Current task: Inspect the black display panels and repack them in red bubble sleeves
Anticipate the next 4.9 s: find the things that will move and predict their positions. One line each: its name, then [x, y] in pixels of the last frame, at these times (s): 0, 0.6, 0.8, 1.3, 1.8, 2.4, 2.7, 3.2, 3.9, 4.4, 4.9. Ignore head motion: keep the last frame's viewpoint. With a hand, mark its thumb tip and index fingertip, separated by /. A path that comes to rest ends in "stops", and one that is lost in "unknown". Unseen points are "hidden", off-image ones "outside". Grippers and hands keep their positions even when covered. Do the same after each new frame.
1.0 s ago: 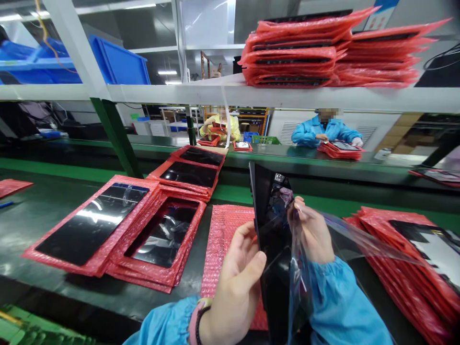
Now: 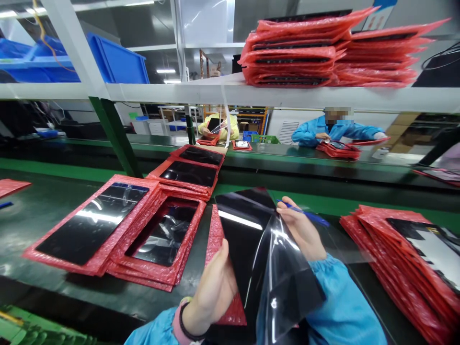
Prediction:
black display panel: [262, 259] [248, 271] stops
clear protective film: [291, 264] [333, 263] [265, 275] [249, 268] [254, 263] [253, 265] [252, 268] [251, 274] [251, 274] [250, 274] [246, 275]
blue pen: [308, 215] [342, 211] [264, 235] [337, 261] [338, 287] [339, 302] [344, 305] [331, 305] [326, 305] [322, 303] [321, 305]
left hand: [231, 237]/[243, 234] [239, 298]/[250, 317] [223, 274]/[237, 279] [214, 251]/[217, 252] [212, 250]/[211, 243] [215, 264]/[211, 267] [203, 270]/[202, 253] [201, 283]/[198, 287] [202, 284]/[198, 289] stops
right hand: [277, 209]/[287, 200] [308, 199]/[319, 188] [258, 218]/[248, 219] [306, 245]/[318, 224] [298, 258]/[308, 259] [300, 267]/[313, 271] [303, 269]/[317, 273] [296, 274]/[309, 277] [295, 274]/[307, 278] stops

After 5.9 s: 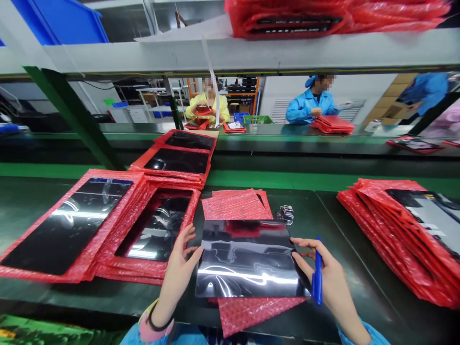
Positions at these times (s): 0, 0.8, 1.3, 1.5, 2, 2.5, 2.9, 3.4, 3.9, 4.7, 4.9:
black display panel: [249, 259] [253, 258] [253, 244] [248, 242] [245, 244] [238, 240] [163, 214] [154, 228] [153, 222] stops
clear protective film: [249, 259] [253, 259] [253, 244] [248, 242] [245, 244] [238, 240] [162, 214] [154, 228] [153, 222] stops
red bubble sleeve: [252, 299] [252, 299] [252, 299] [246, 260] [244, 262] [239, 259] [166, 227] [153, 239] [151, 229] stops
blue pen: [318, 272] [307, 238] [340, 267] [315, 274] [304, 275] [298, 279] [333, 264] [299, 237] [338, 246] [297, 246] [301, 242]
left hand: [201, 244]/[196, 228] [210, 251]/[202, 256] [205, 201]/[206, 201] [211, 228]/[208, 234] [221, 232]/[214, 226] [226, 212]/[223, 211] [158, 202]/[160, 194] [164, 192]/[162, 186] [220, 232]/[218, 225] [229, 223]/[226, 218] [225, 206]/[227, 211]
right hand: [295, 252]/[300, 248] [286, 229]/[288, 224] [300, 250]/[311, 251] [281, 265]/[300, 272] [274, 264]/[289, 271] [264, 260]/[280, 265] [296, 243]/[310, 252] [300, 231]/[288, 210] [305, 221]/[289, 233] [267, 243]/[281, 254] [268, 235]/[283, 249]

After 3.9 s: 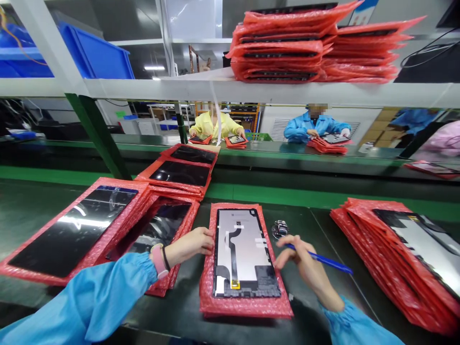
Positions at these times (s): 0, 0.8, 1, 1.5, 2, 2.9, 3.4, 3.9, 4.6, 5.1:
blue pen: [322, 260] [286, 259] [290, 256] [333, 258] [321, 219] [303, 204] [307, 223] [326, 224] [289, 231] [306, 229]
black display panel: [244, 251] [244, 251] [245, 251] [245, 239] [245, 206] [252, 198] [259, 204] [267, 204] [233, 188] [223, 206]
clear protective film: hidden hidden hidden hidden hidden [255, 194] [263, 190] [240, 173] [209, 167] [208, 175]
left hand: [216, 243]/[214, 236] [224, 234]/[221, 230] [222, 218]/[223, 223] [235, 228]/[231, 208] [229, 185]/[222, 169] [235, 203]/[250, 194] [241, 217]/[257, 213] [213, 175]/[211, 177] [179, 171]/[181, 170] [176, 173]/[177, 174]
right hand: [293, 235]/[280, 247] [259, 255]/[272, 268] [260, 248]/[274, 262] [288, 234]/[288, 243] [281, 204]/[273, 201] [298, 192]/[267, 187] [291, 214]/[269, 195] [314, 212]/[273, 207] [255, 224]/[255, 186] [264, 214]/[257, 222]

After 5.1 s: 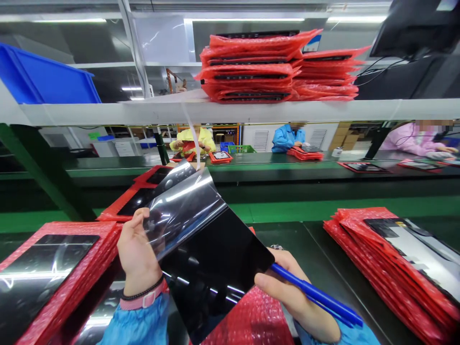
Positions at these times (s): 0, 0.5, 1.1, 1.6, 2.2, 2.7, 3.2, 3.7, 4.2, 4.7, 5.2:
blue pen: [316, 295] [308, 279] [294, 303] [266, 287] [329, 287] [321, 257] [312, 248] [302, 235] [312, 236] [320, 242] [324, 243]
black display panel: [205, 254] [209, 263] [211, 272] [212, 267] [241, 278] [254, 269] [249, 270] [244, 274] [255, 276] [249, 276] [249, 276]
clear protective film: [185, 209] [193, 225] [205, 263] [212, 267] [256, 275] [267, 271] [259, 269] [263, 274] [275, 280] [289, 271] [296, 274]
left hand: [142, 215]/[144, 215] [151, 218]/[150, 224] [161, 229]/[166, 234] [177, 237]/[181, 231] [204, 263]/[203, 244] [229, 287]/[189, 237] [226, 272]/[214, 230] [225, 280]/[205, 212] unknown
right hand: [258, 275]/[250, 282] [257, 257]/[246, 264] [236, 287]/[226, 252] [233, 290]/[258, 241] [290, 259]/[304, 267] [291, 232]/[309, 230] [279, 226]/[294, 220] [271, 222]/[282, 216] [280, 221]/[290, 218] [283, 222]/[294, 219] [284, 221]/[293, 218]

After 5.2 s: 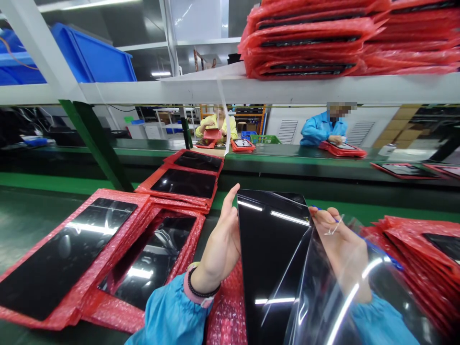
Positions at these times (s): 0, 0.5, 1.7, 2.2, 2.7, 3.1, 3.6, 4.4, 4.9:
blue pen: [377, 251] [354, 239] [291, 263] [323, 252] [321, 254] [346, 297] [311, 305] [349, 298] [394, 290]
black display panel: [286, 268] [287, 267] [253, 306] [171, 265] [153, 258] [149, 259] stops
clear protective film: [338, 278] [297, 277] [253, 306] [171, 265] [153, 258] [149, 259] stops
red bubble sleeve: [229, 307] [229, 307] [255, 314] [176, 271] [154, 267] [146, 263] stops
black display panel: hidden hidden hidden [254, 288] [254, 288] [254, 288] [254, 288] [254, 274] [263, 241]
left hand: [236, 204]/[237, 184] [233, 206]/[237, 185] [233, 269]/[223, 259] [164, 247]/[167, 234] [150, 229]/[147, 223] [214, 258]/[218, 255] [228, 248]/[229, 248] [246, 251]/[242, 234] [235, 210]/[226, 190]
right hand: [323, 219]/[335, 217] [314, 218]/[327, 211] [273, 246]/[279, 237] [309, 241]/[309, 235] [301, 243]/[300, 243] [308, 256]/[296, 262] [274, 293]/[294, 313] unknown

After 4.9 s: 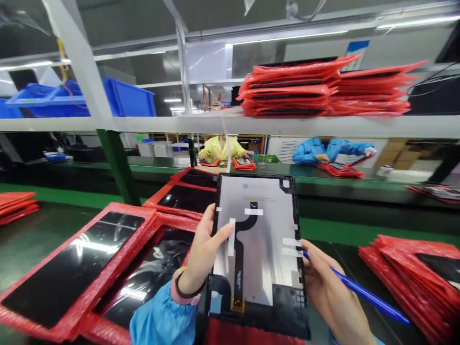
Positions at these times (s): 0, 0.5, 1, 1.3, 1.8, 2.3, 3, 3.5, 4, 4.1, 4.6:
blue pen: [359, 289] [347, 286] [330, 265] [344, 272] [341, 291] [332, 295] [316, 302] [340, 311] [346, 309] [343, 308] [324, 303]
black display panel: [257, 251] [251, 248] [251, 217] [272, 246] [275, 246] [273, 247] [240, 222] [236, 246] [230, 246] [229, 246] [234, 255]
clear protective film: hidden hidden hidden [272, 244] [277, 233] [248, 209] [218, 202] [219, 207] [217, 208] [217, 208] [235, 244]
left hand: [233, 221]/[225, 205] [232, 216]/[226, 201] [236, 226]/[240, 217] [250, 246]/[270, 242] [242, 251]/[248, 253] [215, 210]/[215, 211] [186, 211]/[189, 209] [186, 208]/[185, 211] [184, 207]/[183, 210] [184, 207]/[183, 210] [192, 211]/[201, 217]
right hand: [306, 248]/[289, 239] [294, 252]/[287, 238] [297, 238]/[302, 217] [322, 247]/[289, 235] [318, 274]/[294, 242] unknown

